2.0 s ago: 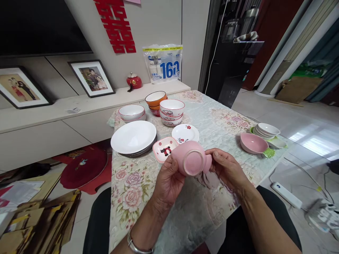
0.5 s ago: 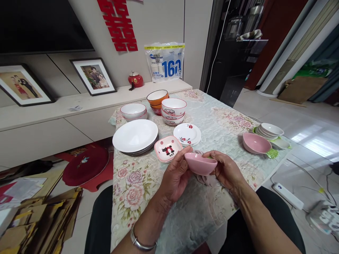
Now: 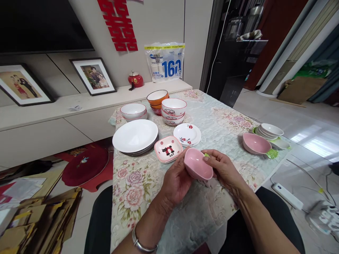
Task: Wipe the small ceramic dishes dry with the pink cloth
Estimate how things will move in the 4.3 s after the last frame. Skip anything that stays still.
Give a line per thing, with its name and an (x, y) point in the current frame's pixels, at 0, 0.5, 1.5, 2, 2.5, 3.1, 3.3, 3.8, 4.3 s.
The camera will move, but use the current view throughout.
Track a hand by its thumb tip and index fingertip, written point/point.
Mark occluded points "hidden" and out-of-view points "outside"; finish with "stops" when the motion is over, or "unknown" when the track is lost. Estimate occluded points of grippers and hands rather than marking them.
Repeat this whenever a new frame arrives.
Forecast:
pink peach-shaped bowl with green leaf handle: (198, 164) (201, 171) (267, 141) (260, 142) stops
pink cloth: (208, 183) (209, 178) (212, 169) (212, 169) (212, 170) (206, 171) (201, 170) (192, 171) (192, 171)
left hand: (187, 157)/(190, 149) (183, 154)/(198, 154) (204, 173)/(206, 166) (203, 174)/(206, 168) (203, 174)/(206, 168) (184, 165)/(192, 161) (171, 160)/(178, 155) (167, 159)/(156, 147) (167, 160)/(157, 147)
right hand: (203, 158)/(202, 154) (203, 164)/(207, 164) (277, 146)/(281, 145) (275, 146)/(275, 143) (272, 144)/(272, 144) (218, 158)/(216, 155) (206, 158)/(203, 157) (183, 145)/(187, 151) (181, 150)/(188, 153)

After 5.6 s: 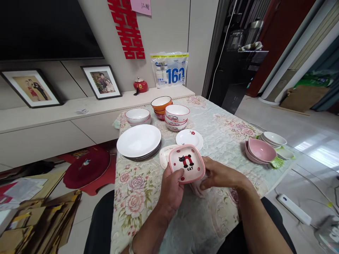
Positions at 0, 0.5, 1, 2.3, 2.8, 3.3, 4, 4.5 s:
pink cloth: (201, 187) (220, 156) (204, 157) (197, 163) (202, 163) (193, 170) (201, 164) (195, 165)
square pink dish with cat picture: (187, 164) (196, 168) (198, 172) (197, 179) (195, 178) (197, 182) (198, 179) (193, 179)
left hand: (185, 171)/(181, 156) (196, 180)/(192, 159) (204, 176)/(200, 163) (198, 179)/(199, 168) (194, 171)/(195, 167) (197, 175)/(197, 173) (197, 176)/(198, 167) (188, 174)/(189, 163)
right hand: (202, 184)/(191, 171) (223, 153)/(223, 152) (207, 167)/(207, 169) (202, 163)/(192, 162) (203, 164)/(201, 170) (198, 168)/(193, 171) (203, 163)/(199, 167) (197, 165)/(196, 168)

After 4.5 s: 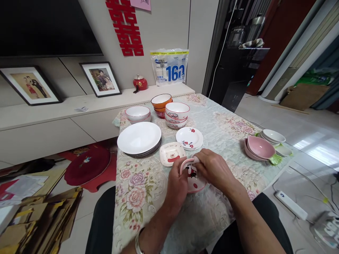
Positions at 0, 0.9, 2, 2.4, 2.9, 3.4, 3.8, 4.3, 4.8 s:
pink cloth: (195, 162) (199, 161) (200, 159) (207, 150) (192, 162) (198, 162) (206, 158) (214, 165) (214, 168)
square pink dish with cat picture: (193, 175) (192, 173) (190, 168) (196, 169) (195, 170) (196, 171) (196, 172) (194, 166) (193, 167)
left hand: (188, 170)/(189, 160) (189, 167)/(186, 157) (190, 167)/(187, 156) (197, 179)/(196, 160) (199, 181)/(199, 162) (201, 181)/(200, 159) (200, 183)/(198, 158) (195, 175)/(190, 154) (194, 174)/(187, 154)
right hand: (197, 161)/(196, 164) (198, 162)/(199, 165) (198, 160)/(198, 161) (207, 150)/(201, 143) (198, 164)/(197, 164) (199, 165)/(197, 168) (198, 172)/(198, 180) (218, 151)/(213, 149) (215, 153)/(210, 152)

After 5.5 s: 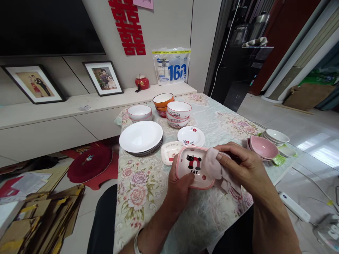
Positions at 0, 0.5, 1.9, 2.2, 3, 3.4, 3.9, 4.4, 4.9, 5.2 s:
pink cloth: (216, 168) (216, 168) (214, 168) (214, 168) (198, 166) (194, 170) (192, 167) (195, 186) (217, 155) (196, 158)
left hand: (196, 175)/(190, 156) (197, 174)/(190, 154) (195, 173)/(188, 152) (195, 173)/(187, 152) (201, 181)/(197, 156) (203, 181)/(201, 160) (205, 181)/(202, 161) (193, 164)/(193, 158) (190, 161)/(190, 153) (192, 161)/(191, 153)
right hand: (217, 154)/(212, 153) (217, 153)/(212, 153) (216, 154)/(211, 154) (216, 154)/(211, 153) (201, 159)/(199, 161) (199, 175)/(193, 179) (203, 168)/(199, 169) (197, 175)/(193, 183) (198, 160)/(197, 162) (202, 154)/(197, 147)

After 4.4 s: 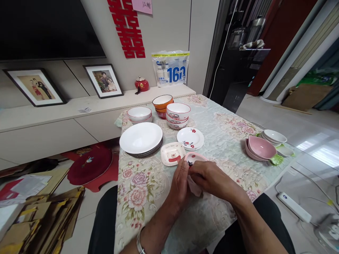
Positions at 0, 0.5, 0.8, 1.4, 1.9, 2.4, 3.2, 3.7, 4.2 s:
pink cloth: (194, 186) (216, 155) (195, 159) (199, 161) (197, 158) (196, 166) (197, 163) (203, 160) (200, 159)
square pink dish with cat picture: (196, 167) (195, 169) (193, 167) (198, 173) (191, 171) (197, 177) (197, 175) (189, 169) (192, 172)
left hand: (192, 164)/(192, 158) (189, 162)/(190, 154) (191, 161)/(191, 154) (201, 171)/(198, 160) (192, 165)/(189, 155) (201, 173)/(200, 165) (201, 172)/(199, 165) (190, 163)/(186, 155) (192, 164)/(190, 159)
right hand: (197, 175)/(193, 183) (197, 160)/(196, 162) (201, 155)/(196, 148) (202, 156)/(194, 154) (199, 157)/(201, 166) (200, 160)/(193, 161) (202, 157)/(202, 162) (199, 155)/(199, 162) (199, 157)/(195, 159)

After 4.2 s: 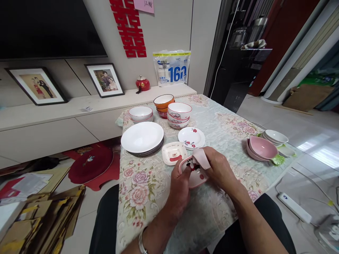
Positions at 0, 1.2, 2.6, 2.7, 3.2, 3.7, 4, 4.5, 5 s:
pink cloth: (201, 159) (187, 162) (192, 169) (192, 166) (193, 168) (196, 168) (192, 168) stops
left hand: (194, 164)/(192, 158) (198, 181)/(196, 156) (200, 182)/(195, 156) (201, 183)/(197, 157) (198, 181)/(195, 157) stops
right hand: (201, 157)/(197, 159) (193, 169)/(190, 175) (198, 176)/(198, 180) (197, 169)/(196, 172) (200, 173)/(199, 176) (201, 173)/(199, 171) (197, 172)/(195, 174) stops

